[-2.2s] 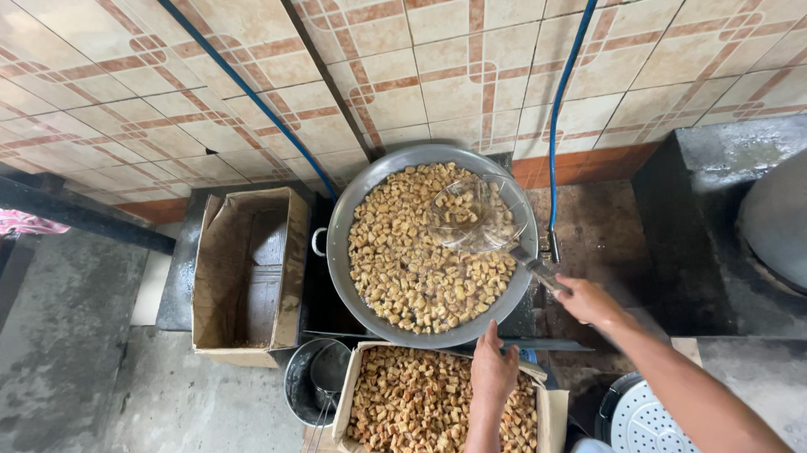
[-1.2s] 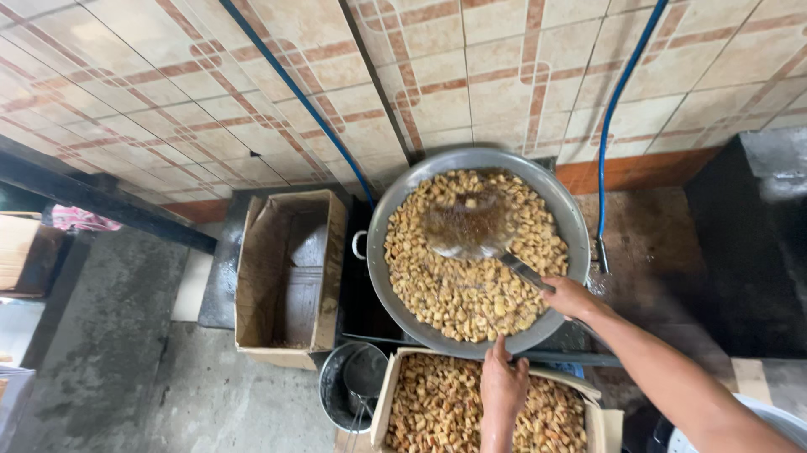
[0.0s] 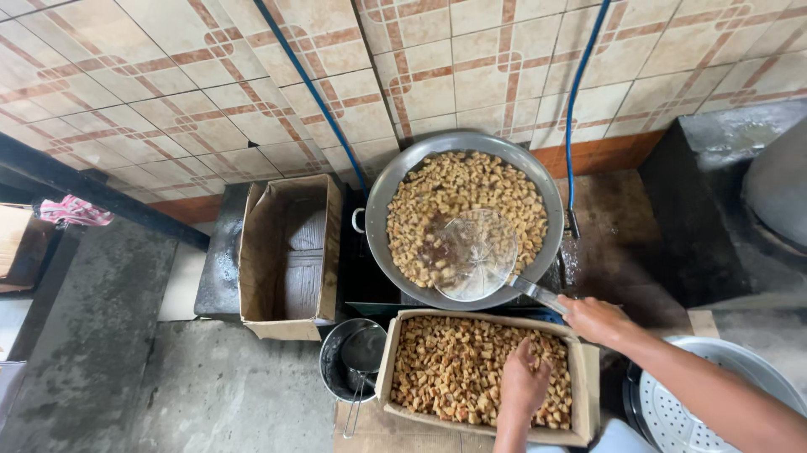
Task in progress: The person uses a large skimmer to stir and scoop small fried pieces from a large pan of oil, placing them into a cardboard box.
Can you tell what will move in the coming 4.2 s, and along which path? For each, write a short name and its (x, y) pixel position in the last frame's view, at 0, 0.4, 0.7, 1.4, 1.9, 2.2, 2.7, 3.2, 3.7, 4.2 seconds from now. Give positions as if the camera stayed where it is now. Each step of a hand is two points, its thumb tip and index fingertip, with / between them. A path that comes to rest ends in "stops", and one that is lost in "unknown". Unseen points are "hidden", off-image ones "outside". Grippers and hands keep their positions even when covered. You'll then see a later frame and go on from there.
large wire mesh skimmer with long handle: (511, 279) (533, 265) (548, 251) (543, 259) (494, 319) (476, 332) (451, 337) (412, 320) (407, 326) (376, 325)
left hand: (546, 365)/(525, 339) (573, 387)/(551, 359) (592, 406)/(567, 373) (536, 381)/(520, 341) (489, 435)/(488, 392) outside/(458, 417) outside/(423, 417) outside/(368, 398) outside/(365, 397) (305, 439)/(327, 377)
right hand: (567, 315)/(560, 295) (597, 303)/(587, 284) (616, 284)/(597, 265) (591, 325)/(590, 302) (489, 386)/(498, 380) (466, 400)/(469, 408) (426, 402)/(427, 411) (378, 383)/(379, 393) (362, 393)/(368, 399) (327, 377)/(339, 380)

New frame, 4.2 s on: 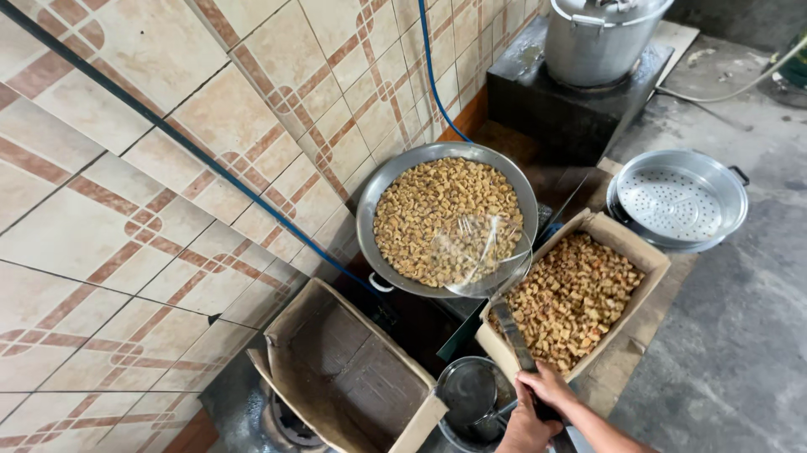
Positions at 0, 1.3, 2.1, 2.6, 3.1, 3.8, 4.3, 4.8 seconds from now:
large wire mesh skimmer with long handle: (497, 298) (530, 226) (505, 238) (470, 253) (490, 244) (497, 163) (484, 210) (482, 240)
left hand: (560, 427)/(507, 379) (531, 338)/(516, 317) (475, 289)/(453, 268) (441, 314)/(420, 295) (465, 300)/(442, 286) (473, 235)/(441, 222) (474, 259)/(444, 243) (481, 273)/(448, 260)
right hand: (511, 373)/(516, 371) (558, 286)/(562, 284) (528, 291)/(530, 293) (506, 313)/(512, 321) (526, 285)/(530, 289) (545, 182)/(543, 179) (547, 231)/(552, 228) (543, 261)/(549, 266)

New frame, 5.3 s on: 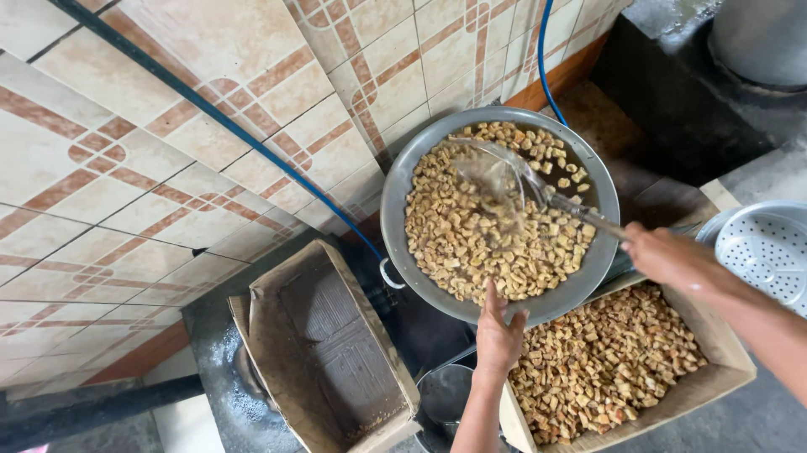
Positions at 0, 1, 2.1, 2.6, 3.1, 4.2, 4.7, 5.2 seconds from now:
large wire mesh skimmer with long handle: (549, 196) (565, 215) (618, 225) (540, 290) (505, 278) (566, 337) (475, 319) (449, 306)
left hand: (524, 314)/(485, 282) (541, 303)/(503, 274) (581, 333)/(549, 294) (534, 366)/(510, 323) (492, 389)/(473, 339) (501, 448)/(506, 402) outside/(411, 380) (415, 446)/(397, 386)
right hand: (631, 248)/(635, 250) (680, 251)/(676, 241) (648, 323)/(646, 326) (531, 363)/(531, 367) (508, 380)/(514, 377) (524, 402)/(518, 409) (439, 374)/(449, 379) (423, 369)/(427, 373)

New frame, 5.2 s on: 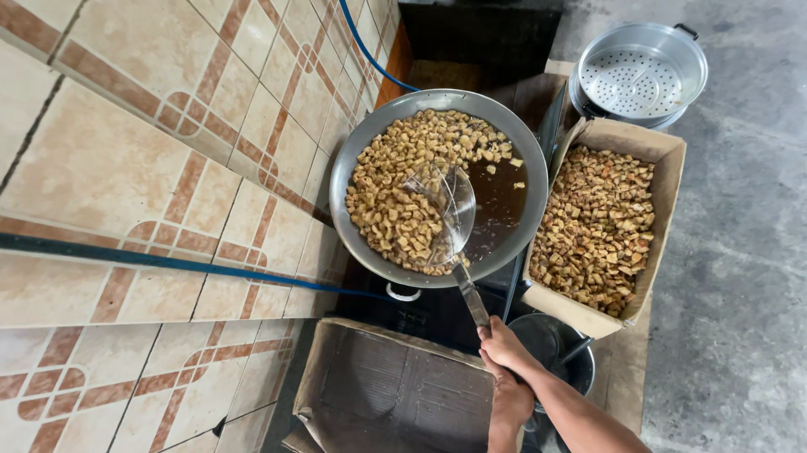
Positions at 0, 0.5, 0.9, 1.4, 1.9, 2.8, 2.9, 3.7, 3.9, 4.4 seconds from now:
large wire mesh skimmer with long handle: (456, 262) (494, 239) (522, 254) (464, 272) (443, 263) (506, 268) (505, 272) (535, 247) stops
left hand: (527, 379)/(473, 352) (554, 375)/(516, 346) (551, 398)/(538, 374) (482, 416)/(453, 378) (494, 382)/(456, 354) (577, 425)/(523, 375) (581, 426)/(527, 375) (653, 344)/(593, 317) (667, 330)/(604, 308) (691, 328)/(626, 312)
right hand: (479, 328)/(484, 330) (515, 322)/(523, 319) (522, 342)/(532, 328) (461, 354)/(465, 353) (458, 334)/(463, 335) (520, 354)/(526, 353) (520, 354)/(527, 354) (581, 306)/(575, 275) (587, 301)/(577, 272) (609, 311)/(591, 278)

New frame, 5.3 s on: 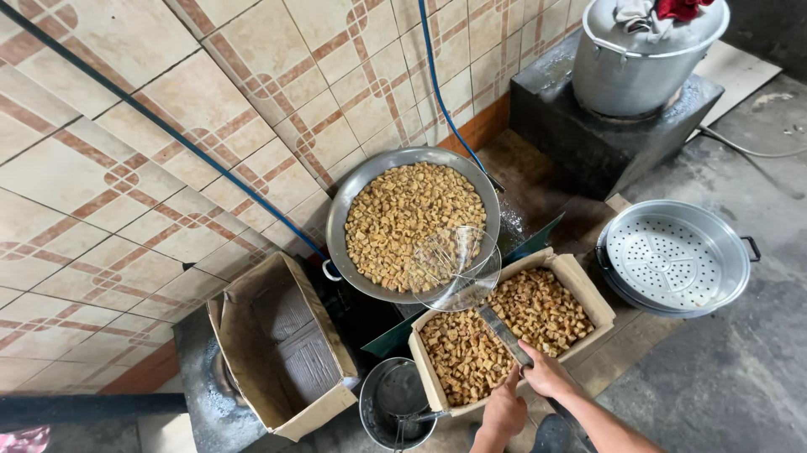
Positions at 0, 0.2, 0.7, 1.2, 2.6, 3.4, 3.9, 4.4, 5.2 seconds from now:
large wire mesh skimmer with long handle: (480, 306) (481, 296) (495, 284) (510, 257) (501, 195) (464, 174) (429, 178) (420, 204) (440, 218)
left hand: (518, 401)/(513, 365) (524, 385)/(521, 350) (550, 357)/(546, 328) (577, 307)/(567, 287) (571, 232)/(553, 215) (530, 224)/(512, 216) (527, 235)/(504, 227) (529, 242)/(504, 234) (511, 252)/(486, 250)
right hand: (525, 368)/(519, 339) (524, 355)/(519, 327) (545, 332)/(539, 307) (574, 292)/(562, 273) (558, 213)/(548, 201) (509, 179)/(501, 173) (472, 177)/(466, 173) (461, 195)/(453, 195) (484, 194)/(473, 197)

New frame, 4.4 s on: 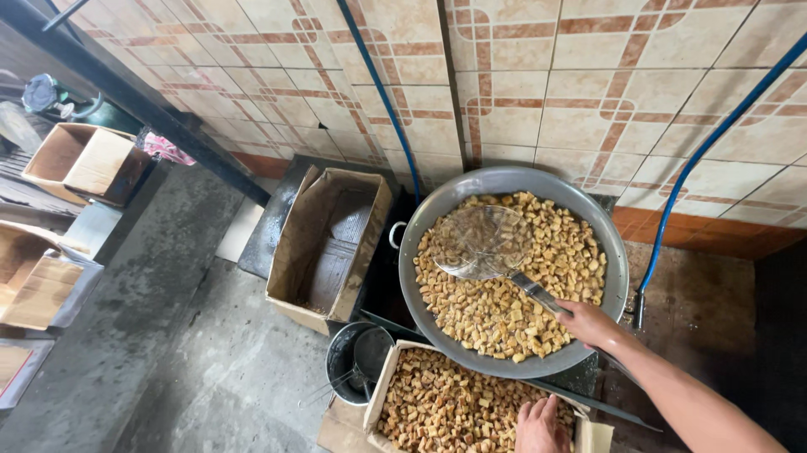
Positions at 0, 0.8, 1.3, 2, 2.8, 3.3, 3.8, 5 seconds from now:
large wire mesh skimmer with long handle: (514, 276) (509, 311) (539, 332) (582, 333) (599, 297) (570, 266) (534, 271) (515, 309)
left hand: (560, 433)/(552, 393) (513, 431)/(497, 397) (545, 421)/(529, 381) (577, 438)/(562, 402) (586, 411)/(573, 376) (574, 409)/(562, 376) (550, 413)/(533, 379) (541, 434)/(526, 398)
right hand: (558, 314)/(556, 301) (573, 346)/(564, 331) (608, 371)/(597, 351) (661, 370)/(646, 349) (653, 347)/(652, 329) (615, 308)/(617, 295) (579, 312)/(577, 298) (585, 358)/(577, 338)

